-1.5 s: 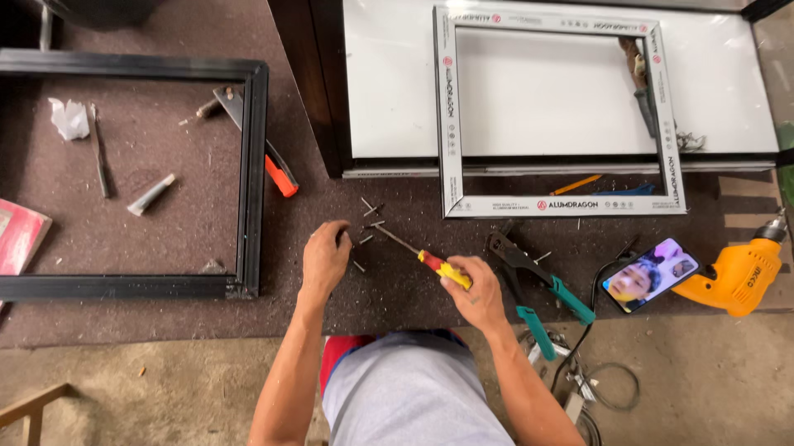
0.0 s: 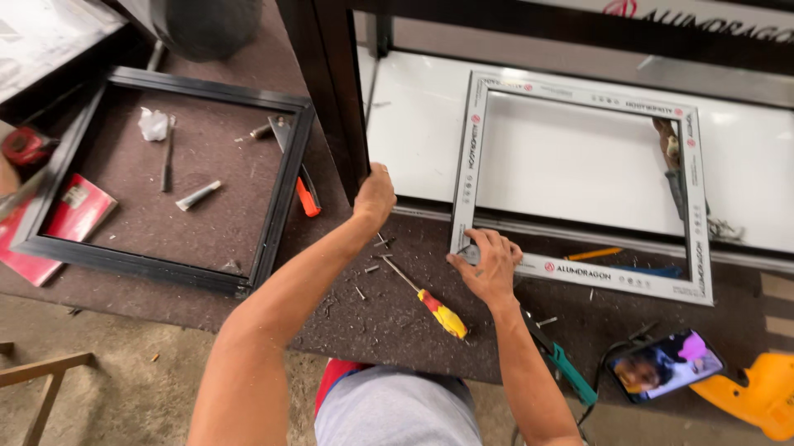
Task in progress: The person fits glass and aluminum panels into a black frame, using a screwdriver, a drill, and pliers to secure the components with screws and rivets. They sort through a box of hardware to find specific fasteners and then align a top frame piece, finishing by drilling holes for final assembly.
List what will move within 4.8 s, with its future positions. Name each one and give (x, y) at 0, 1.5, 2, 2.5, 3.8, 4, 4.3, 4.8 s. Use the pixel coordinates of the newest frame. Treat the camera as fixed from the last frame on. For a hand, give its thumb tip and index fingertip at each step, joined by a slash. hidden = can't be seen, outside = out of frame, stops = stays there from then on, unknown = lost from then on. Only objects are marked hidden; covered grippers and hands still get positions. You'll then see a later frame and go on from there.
smartphone with lit screen: (666, 365) (666, 365) (666, 365) (666, 365) (666, 365) (666, 365) (683, 371) outside
left hand: (370, 203)/(373, 188) (393, 159)/(320, 136) (377, 159)/(323, 131) (379, 156)/(332, 133) (353, 152)/(299, 135) (359, 157)/(313, 137) (372, 158)/(334, 138) (363, 176)/(334, 161)
right hand: (448, 260)/(468, 235) (385, 212)/(391, 196) (387, 209)/(393, 197) (386, 207)/(393, 195) (572, 361)/(580, 358) (677, 399)/(684, 402) (705, 407)/(689, 395) outside

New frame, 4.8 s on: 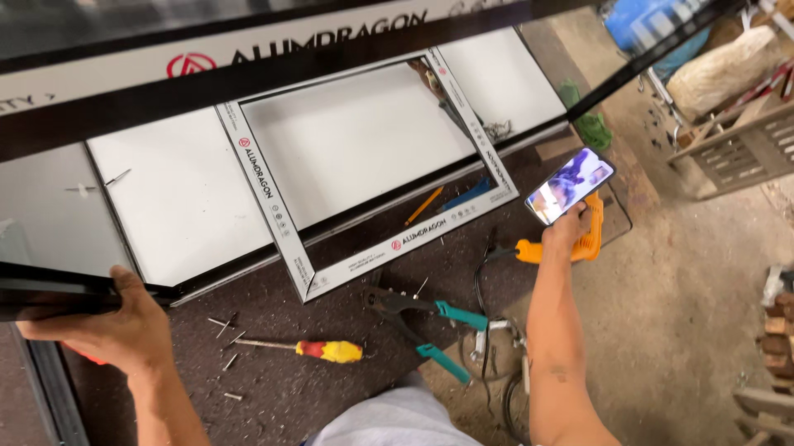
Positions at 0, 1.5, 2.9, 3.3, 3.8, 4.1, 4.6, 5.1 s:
smartphone with lit screen: (569, 186) (610, 143) (576, 167) stops
orange electric drill: (588, 230) (588, 230) (591, 314) (414, 271) (327, 271) (312, 273) (306, 269) (301, 265)
left hand: (117, 289)/(46, 305) (126, 271)/(63, 295) (124, 249)/(13, 271) (118, 271)/(6, 293) (115, 275)/(45, 310) (116, 279)/(49, 315) (113, 285)/(49, 321) (107, 286)/(49, 322)
right hand: (583, 198)/(579, 190) (627, 160)/(611, 158) (575, 364)/(561, 336) (458, 315)/(435, 290) (378, 297)/(356, 288) (366, 300)/(344, 291) (362, 294)/(339, 287) (359, 289)/(336, 278)

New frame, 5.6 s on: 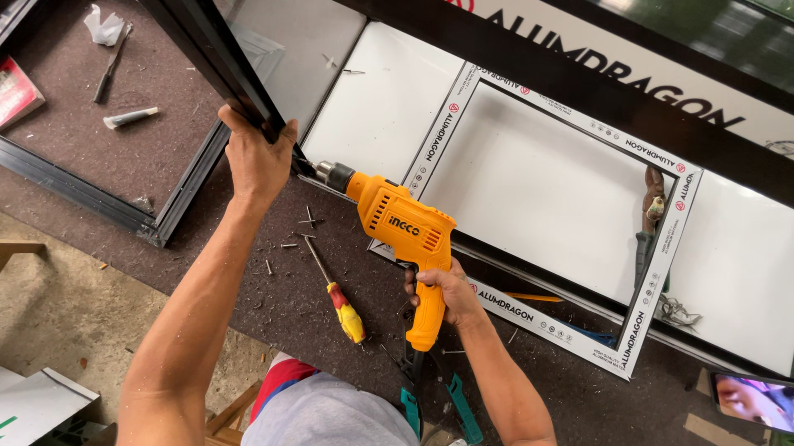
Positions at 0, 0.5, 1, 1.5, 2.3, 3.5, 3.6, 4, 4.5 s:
orange electric drill: (403, 223) (403, 220) (400, 220) (399, 219) (398, 219) (395, 215) (401, 220) (505, 340) outside
left hand: (294, 120)/(253, 115) (292, 119)/(251, 113) (294, 117)/(252, 110) (295, 116)/(255, 111) (298, 117)/(260, 110) (302, 118)/(264, 108) (303, 118)/(264, 107) (301, 119)/(257, 107) (316, 139)/(300, 136)
right hand: (420, 276)/(415, 253) (421, 277)/(414, 251) (415, 273)/(408, 251) (416, 272)/(410, 251) (415, 272)/(408, 250) (412, 270)/(404, 248) (417, 276)/(409, 252) (515, 408)/(502, 369) outside

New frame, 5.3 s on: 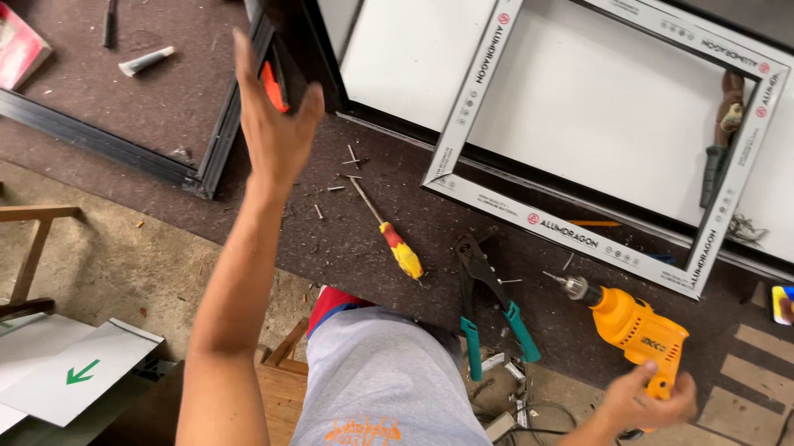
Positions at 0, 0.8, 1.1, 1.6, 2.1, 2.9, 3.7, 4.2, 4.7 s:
small metal screw: hidden (361, 200) (357, 181) (337, 106) (346, 100) hidden hidden hidden hidden
left hand: (311, 96)/(245, 61) (353, 196)/(358, 189) (350, 179)/(355, 179) (311, 124)/(326, 85) (301, 88)/(305, 71) (307, 99)/(315, 73) (305, 89)/(315, 64) (311, 134)/(297, 112) (335, 124)/(307, 96)
right hand: (651, 360)/(686, 376) (369, 229)/(371, 208) (366, 190)/(360, 177) (345, 103)/(341, 100) (347, 101)/(346, 94) (346, 97)/(347, 94) (350, 99)/(349, 94) (341, 128)/(350, 94) (332, 116)/(341, 105)

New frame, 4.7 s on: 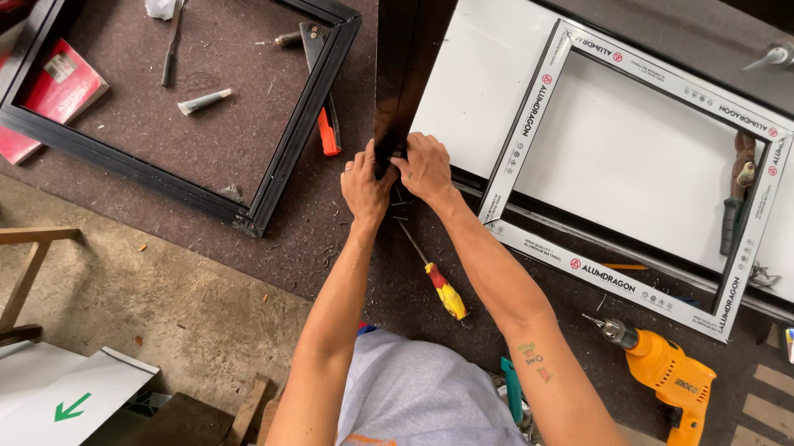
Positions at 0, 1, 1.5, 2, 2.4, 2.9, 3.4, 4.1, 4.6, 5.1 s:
left hand: (391, 165)/(371, 137) (396, 165)/(373, 141) (398, 163)/(371, 140) (395, 164)/(370, 141) (388, 170)/(373, 140) (385, 170)/(369, 137) (379, 167)/(364, 138) (379, 164)/(364, 135) (401, 157)/(367, 129) (394, 148)/(373, 123)
right hand: (391, 157)/(402, 148) (396, 157)/(396, 146) (397, 155)/(399, 147) (394, 155)/(397, 145) (393, 162)/(394, 142) (393, 160)/(397, 146) (392, 157)/(394, 140) (394, 151)/(394, 136) (389, 156)/(403, 146) (410, 166)/(415, 141)

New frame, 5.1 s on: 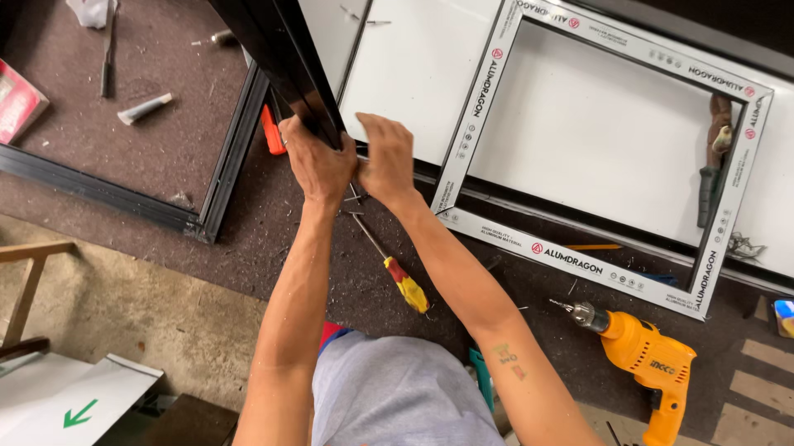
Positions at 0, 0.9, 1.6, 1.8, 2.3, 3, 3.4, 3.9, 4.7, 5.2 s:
small metal screw: hidden hidden (378, 134) (360, 132) (348, 129) (353, 130) (355, 131) hidden hidden hidden
left hand: (339, 134)/(307, 111) (344, 131)/(317, 114) (343, 131)/(306, 109) (337, 121)/(295, 97) (333, 116)/(297, 88) stops
right hand: (359, 152)/(360, 124) (384, 158)/(367, 145) (381, 136)/(381, 124) (364, 135)/(365, 128) (349, 134)/(350, 130) (347, 121)/(350, 150) (353, 137)/(354, 129) (347, 117)/(351, 148) (350, 118)/(351, 142) (353, 126)/(351, 132)

